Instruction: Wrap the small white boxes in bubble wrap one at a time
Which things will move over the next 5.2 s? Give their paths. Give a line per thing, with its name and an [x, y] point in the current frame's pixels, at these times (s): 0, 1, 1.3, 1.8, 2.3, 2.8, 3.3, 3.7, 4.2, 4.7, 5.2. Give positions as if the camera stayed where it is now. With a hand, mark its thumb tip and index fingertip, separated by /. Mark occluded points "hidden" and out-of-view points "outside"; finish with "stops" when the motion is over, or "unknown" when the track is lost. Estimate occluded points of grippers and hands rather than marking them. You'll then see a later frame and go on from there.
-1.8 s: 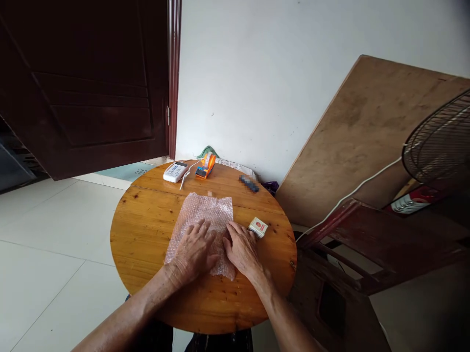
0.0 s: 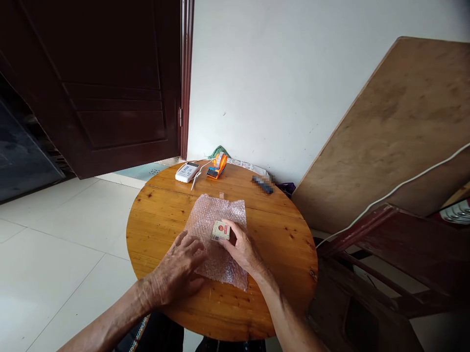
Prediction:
pink bubble wrap sheet: [214, 242] [224, 221] [224, 221] [226, 230] [223, 224] [218, 224] [229, 226] [232, 232] [231, 231] [223, 224] [222, 220]
left hand: [200, 278]/[208, 263] [213, 221]/[214, 219] [219, 228]/[219, 210] [217, 233]/[221, 229] [210, 225]/[211, 219] [202, 228]/[202, 230] [219, 243]/[218, 244] [218, 250]/[220, 248] [219, 244]/[219, 248] [225, 243]/[224, 243] [229, 243]/[229, 228]
right hand: [223, 239]/[220, 221] [231, 228]/[232, 226] [230, 227]/[233, 230] [233, 235]/[234, 239] [224, 244]/[218, 240] [225, 246]/[216, 239] [235, 243]/[226, 236] [250, 240]/[250, 232] [238, 238]/[245, 222] [231, 229]/[234, 218] [234, 242]/[224, 222]

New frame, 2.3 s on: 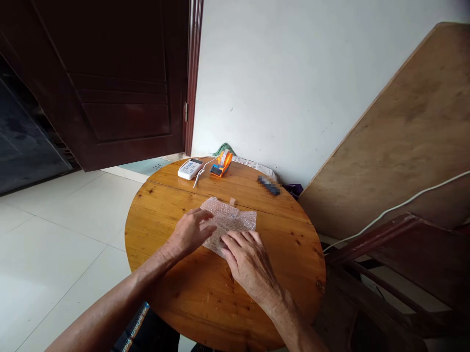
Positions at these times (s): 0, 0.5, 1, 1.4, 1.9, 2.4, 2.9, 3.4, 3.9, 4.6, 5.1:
pink bubble wrap sheet: [225, 225] [219, 225] [231, 228] [234, 234] [233, 232] [224, 225] [223, 220] [222, 222] [224, 220] [224, 224] [224, 225]
left hand: [211, 226]/[211, 219] [202, 228]/[202, 230] [219, 245]/[217, 246] [218, 252]/[220, 250] [219, 245]/[219, 250] [226, 245]/[224, 245] [230, 246]/[231, 230] [223, 242]/[225, 240] [226, 242]/[230, 222] [226, 244]/[225, 241] [227, 244]/[229, 242]
right hand: [225, 247]/[219, 242] [225, 248]/[216, 240] [236, 247]/[227, 238] [253, 244]/[253, 235] [240, 240]/[248, 223] [232, 230]/[236, 219] [235, 245]/[226, 223] [242, 243]/[232, 223] [237, 235]/[227, 221] [239, 216]/[241, 210] [224, 216]/[224, 213]

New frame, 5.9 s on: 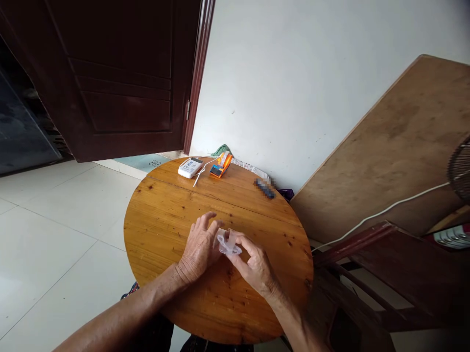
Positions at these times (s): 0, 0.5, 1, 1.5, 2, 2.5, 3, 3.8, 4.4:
pink bubble wrap sheet: [228, 243] [227, 237] [230, 233] stops
right hand: [230, 251]/[226, 245] [230, 235]/[228, 232] [228, 220]/[227, 224] [231, 216]/[229, 219] [235, 240]/[228, 232] [237, 235]/[229, 229] [236, 236]/[230, 232] [243, 239]/[238, 232] [236, 213]/[231, 217]

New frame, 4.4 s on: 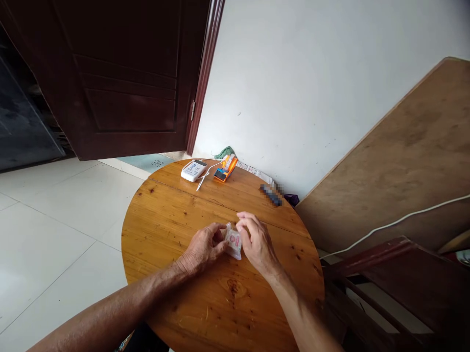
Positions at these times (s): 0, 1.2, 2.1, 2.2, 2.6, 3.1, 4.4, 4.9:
pink bubble wrap sheet: [233, 242] [232, 236] [234, 234] [231, 232] [224, 236] [226, 245] [220, 244] [223, 247]
small white box with red label: [233, 241] [229, 242] [232, 252] [230, 248] [285, 238] [285, 244] stops
left hand: [226, 243]/[228, 229] [225, 223]/[224, 229] [220, 236]/[236, 228] [216, 236]/[225, 234] [211, 263]/[222, 240] [222, 254]/[230, 237] [224, 232]/[223, 214] [203, 277]/[206, 241]
right hand: [241, 222]/[235, 226] [239, 252]/[253, 227] [237, 250]/[232, 232] [231, 257]/[222, 237] [283, 242]/[284, 232] [239, 238]/[231, 222] [244, 227]/[247, 220] [251, 272]/[248, 253]

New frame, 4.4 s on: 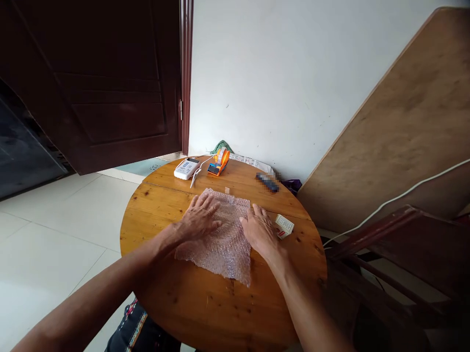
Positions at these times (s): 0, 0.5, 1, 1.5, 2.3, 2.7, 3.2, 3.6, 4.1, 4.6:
pink bubble wrap sheet: [219, 236] [220, 238] [220, 235] [219, 234] [216, 233] [225, 221] [222, 219] [222, 220] stops
small white box with red label: [283, 227] [283, 227] [283, 227] [263, 217] [222, 230] [223, 230] [224, 230] [226, 232] [225, 234] [223, 235]
left hand: [221, 224]/[219, 206] [202, 268]/[203, 234] [194, 272]/[201, 252] [215, 292]/[221, 271] [212, 271]/[214, 277] [219, 223]/[222, 227] [221, 237]/[218, 227] [218, 230]/[216, 232] [218, 232]/[216, 231] [218, 229]/[218, 228]
right hand: [241, 217]/[245, 209] [251, 259]/[246, 241] [289, 253]/[282, 247] [260, 224]/[263, 211] [226, 237]/[223, 219] [253, 227]/[238, 211] [233, 230]/[235, 234] [234, 231]/[234, 235] [234, 228]/[234, 232] [234, 225]/[237, 236]

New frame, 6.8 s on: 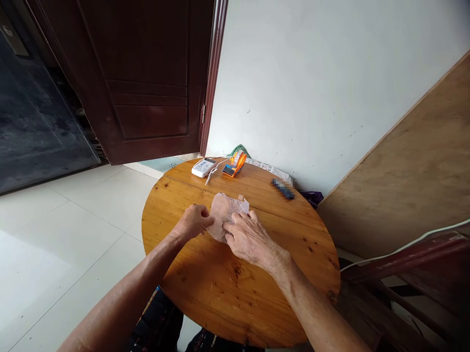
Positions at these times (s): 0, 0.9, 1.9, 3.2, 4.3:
pink bubble wrap sheet: [227, 217] [245, 226] [243, 230] [236, 216] [238, 221]
left hand: [211, 220]/[207, 222] [230, 233]/[236, 240] [233, 240]/[236, 243] [233, 240]/[240, 240] [235, 237]/[242, 228]
right hand: [230, 232]/[228, 236] [254, 237]/[248, 219] [252, 238]/[259, 247] [240, 241]/[242, 218] [245, 222]/[237, 224]

